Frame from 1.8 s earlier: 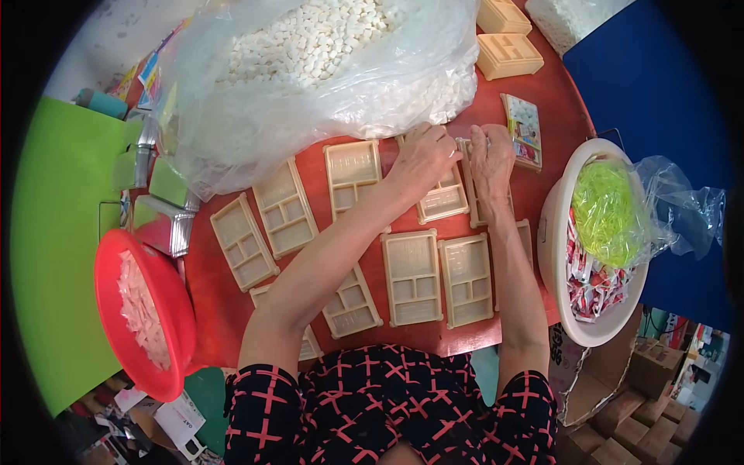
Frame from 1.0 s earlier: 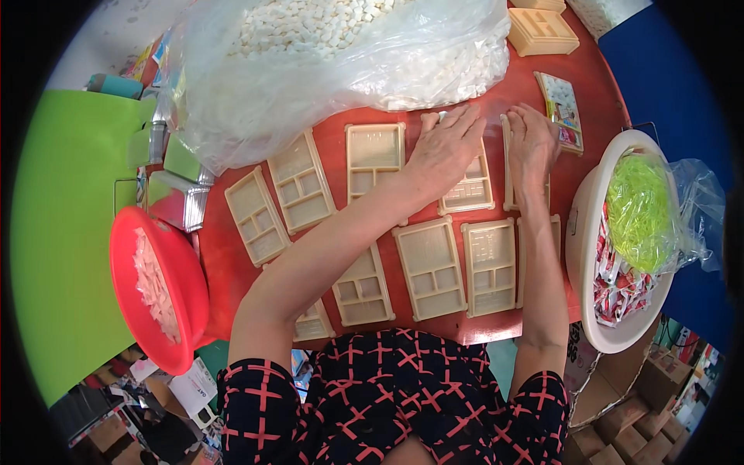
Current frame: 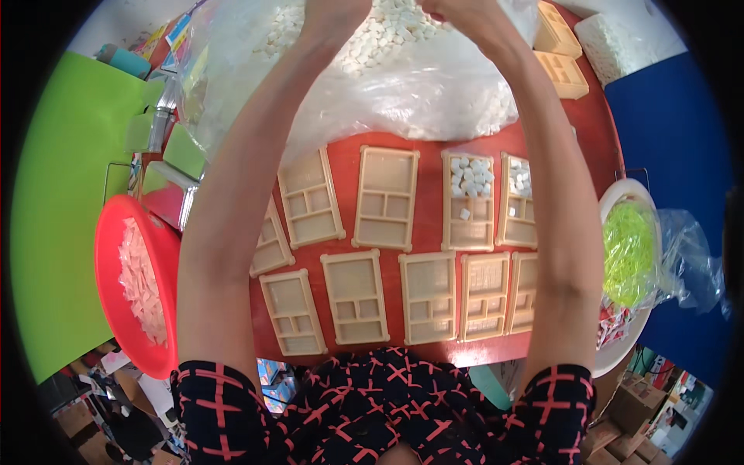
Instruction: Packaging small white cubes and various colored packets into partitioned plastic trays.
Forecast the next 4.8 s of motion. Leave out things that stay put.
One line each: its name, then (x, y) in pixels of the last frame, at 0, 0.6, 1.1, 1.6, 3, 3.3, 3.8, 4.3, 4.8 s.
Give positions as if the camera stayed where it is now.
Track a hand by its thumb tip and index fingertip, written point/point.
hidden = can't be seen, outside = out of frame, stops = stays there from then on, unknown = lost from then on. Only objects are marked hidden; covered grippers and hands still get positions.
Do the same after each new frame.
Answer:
beige partitioned tray: (386, 198) (386, 198) (386, 198) (386, 198) (401, 208) (401, 216) (393, 208) stops
handful of white cubes: hidden (365, 19) (349, 9) (330, 137) (298, 184) (302, 186) (309, 191) (316, 196) (316, 196)
handful of white cubes: hidden (442, 15) (440, 17) (393, 130) hidden (401, 182) stops
left hand: outside outside outside/(346, 1) (345, 143)/(342, 139) (346, 192)/(335, 158) (349, 199)/(346, 170) (359, 206)/(351, 166) (360, 41)/(358, 16) outside
right hand: (423, 1)/outside outside/(424, 3) outside (375, 142)/(380, 139) (389, 165)/(402, 134) (384, 167)/(402, 145) (387, 184)/(389, 144) (394, 30)/(405, 2) outside

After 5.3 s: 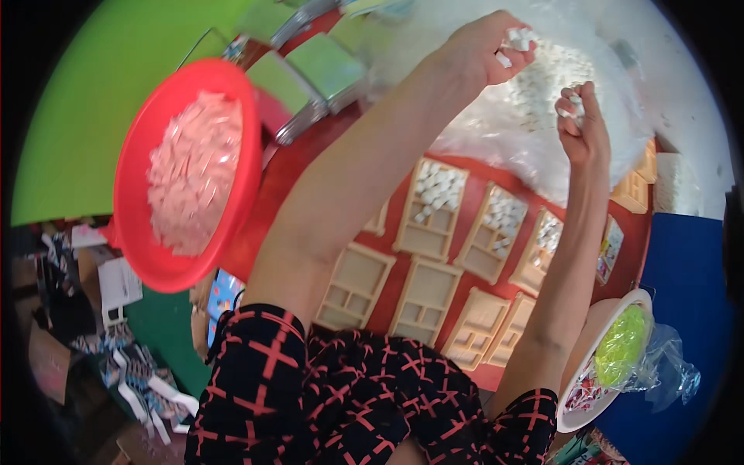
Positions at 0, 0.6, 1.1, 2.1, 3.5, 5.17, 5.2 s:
handful of white cubes: (516, 44) (366, 252) hidden hidden (374, 262) stops
handful of white cubes: (572, 106) (348, 139) (354, 132) (364, 119) (381, 143) stops
left hand: (509, 23)/(510, 34) (375, 258)/(375, 249) (382, 284)/(387, 268) (397, 282)/(409, 266) (352, 207)/(346, 177) (388, 178)/(386, 171) (387, 177)/(387, 171)
right hand: (587, 82)/(576, 88) (348, 149)/(361, 138) (366, 132)/(369, 120) (365, 124)/(372, 111) (381, 94)/(395, 89) (415, 188)/(419, 177) (415, 181)/(419, 170)

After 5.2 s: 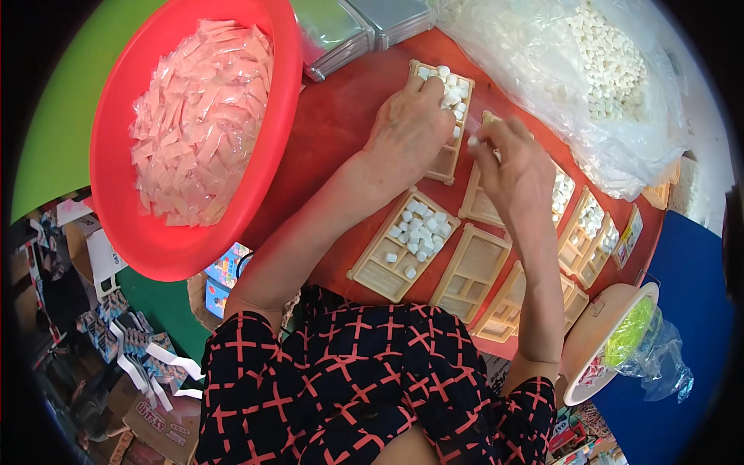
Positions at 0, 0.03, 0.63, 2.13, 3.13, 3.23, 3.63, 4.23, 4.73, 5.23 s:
left hand: (441, 133)/(441, 125) (441, 132)/(441, 125) (442, 99)/(452, 59) (395, 213)/(410, 205) (393, 223)/(407, 203) (397, 219)/(410, 200) (472, 189)/(484, 178) (451, 182)/(452, 177) (492, 149)/(490, 140) (456, 151)/(463, 143)
right hand: (474, 149)/(480, 138) (476, 143)/(482, 131) (445, 107)/(467, 64) (443, 244)/(463, 201) (421, 244)/(422, 230) (440, 237)/(443, 227) (564, 227)/(566, 220) (550, 186)/(560, 177) (490, 183)/(492, 178) (537, 156)/(539, 148)

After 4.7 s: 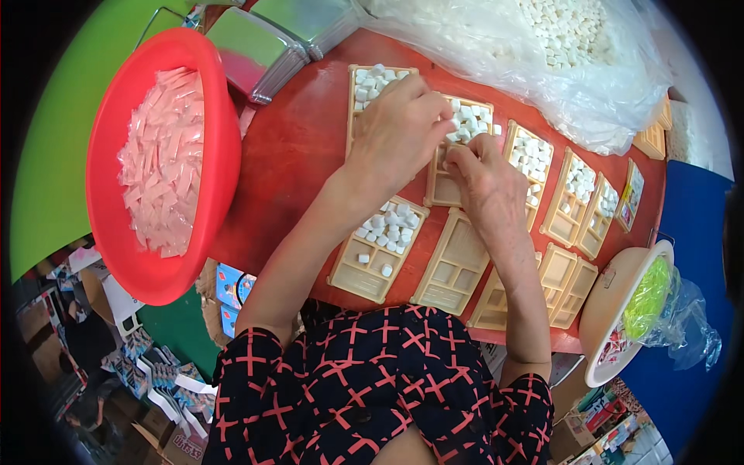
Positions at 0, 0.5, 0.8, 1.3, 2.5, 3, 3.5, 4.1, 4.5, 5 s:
beige partitioned tray: (453, 262) (453, 262) (453, 262) (453, 262) (453, 262) (441, 253) (428, 251) stops
beige partitioned tray: (551, 282) (551, 282) (551, 282) (551, 282) (549, 282) (540, 277) (532, 279) stops
left hand: (445, 128)/(440, 119) (405, 139)/(409, 129) (338, 218)/(339, 209) (358, 254)/(357, 244) (412, 259)/(418, 255) (441, 301)/(479, 261) (468, 255)/(508, 212) (527, 202)/(549, 155) (541, 14)/(546, 11) (532, 25)/(534, 8)
right hand: (455, 164)/(456, 158) (498, 124)/(498, 115) (504, 120)/(502, 113) (428, 230)/(429, 227) (522, 295)/(531, 287) (497, 308)/(543, 278) (581, 246)/(617, 236) (590, 208)/(609, 192) (573, 32)/(577, 27) (542, 17)/(550, 6)

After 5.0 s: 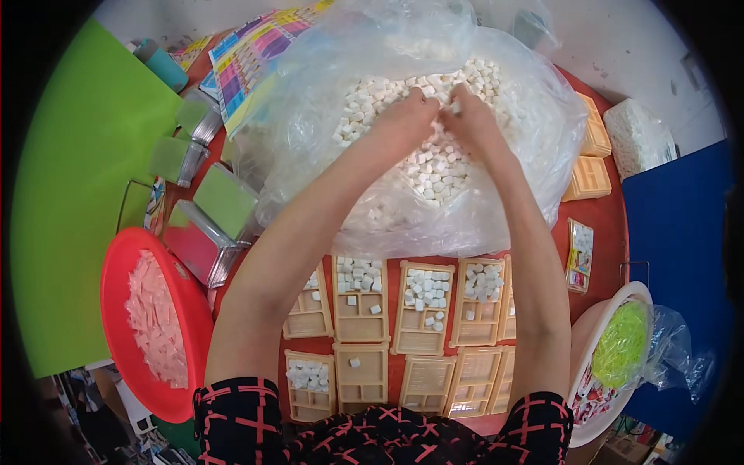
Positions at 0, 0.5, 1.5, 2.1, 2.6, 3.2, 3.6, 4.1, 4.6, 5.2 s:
beige partitioned tray: (474, 382) (474, 382) (474, 382) (474, 382) (474, 382) (468, 397) stops
handful of white cubes: (428, 102) (415, 104) (423, 104) (414, 352) hidden hidden hidden (413, 376) stops
handful of white cubes: (452, 105) (478, 111) hidden (503, 365) (473, 364) (462, 375) (467, 377) (475, 380) stops
handful of white cubes: hidden hidden hidden hidden hidden hidden hidden hidden (428, 133) (403, 109)
handful of white cubes: hidden hidden hidden hidden hidden hidden hidden hidden (439, 137) (466, 108)
left hand: (431, 133)/(429, 112) (404, 77)/(419, 82) (412, 84)/(423, 94) (442, 347)/(438, 353) (451, 371)/(451, 368) (431, 374)/(442, 359) (443, 384)/(446, 345) (441, 259)/(450, 246) (419, 155)/(430, 124) (376, 82)/(397, 83)
right hand: (440, 116)/(446, 98) (491, 77)/(467, 85) (477, 82)/(466, 104) (507, 341)/(493, 355) (461, 351)/(470, 354) (466, 362)/(466, 356) (448, 369)/(466, 345) (490, 257)/(492, 242) (431, 134)/(447, 116) (489, 84)/(463, 83)

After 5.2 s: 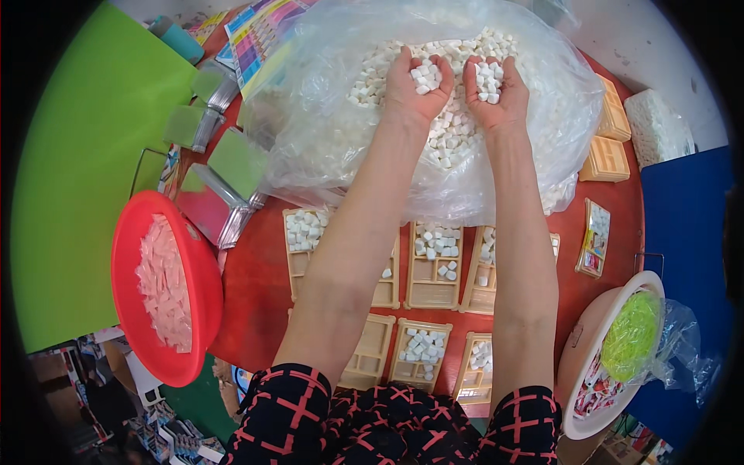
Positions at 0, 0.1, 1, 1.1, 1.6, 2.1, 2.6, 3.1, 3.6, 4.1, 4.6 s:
handful of white cubes: (425, 77) (423, 75) (482, 339) (458, 352) (354, 337) hidden hidden hidden hidden (366, 337) (366, 337)
handful of white cubes: (488, 80) (485, 80) (557, 329) (556, 320) (539, 318) (536, 325) (527, 333) (525, 325) stops
left hand: (398, 50)/(419, 52) (397, 49)/(414, 54) (496, 288)/(494, 315) (471, 302)/(471, 324) (384, 325)/(372, 320) (384, 326)/(379, 322) (381, 324)/(383, 319) (370, 336)/(380, 315) (401, 356)/(407, 328) (514, 355)/(544, 335) (511, 361)/(539, 335)
right hand: (511, 57)/(486, 55) (501, 56)/(485, 57) (563, 322)/(553, 327) (552, 318)/(546, 323) (529, 319)/(533, 324) (533, 324)/(536, 325) (538, 338)/(536, 344) (517, 327)/(544, 308) (544, 357)/(561, 330) (523, 361)/(527, 357) (532, 359)/(535, 358)

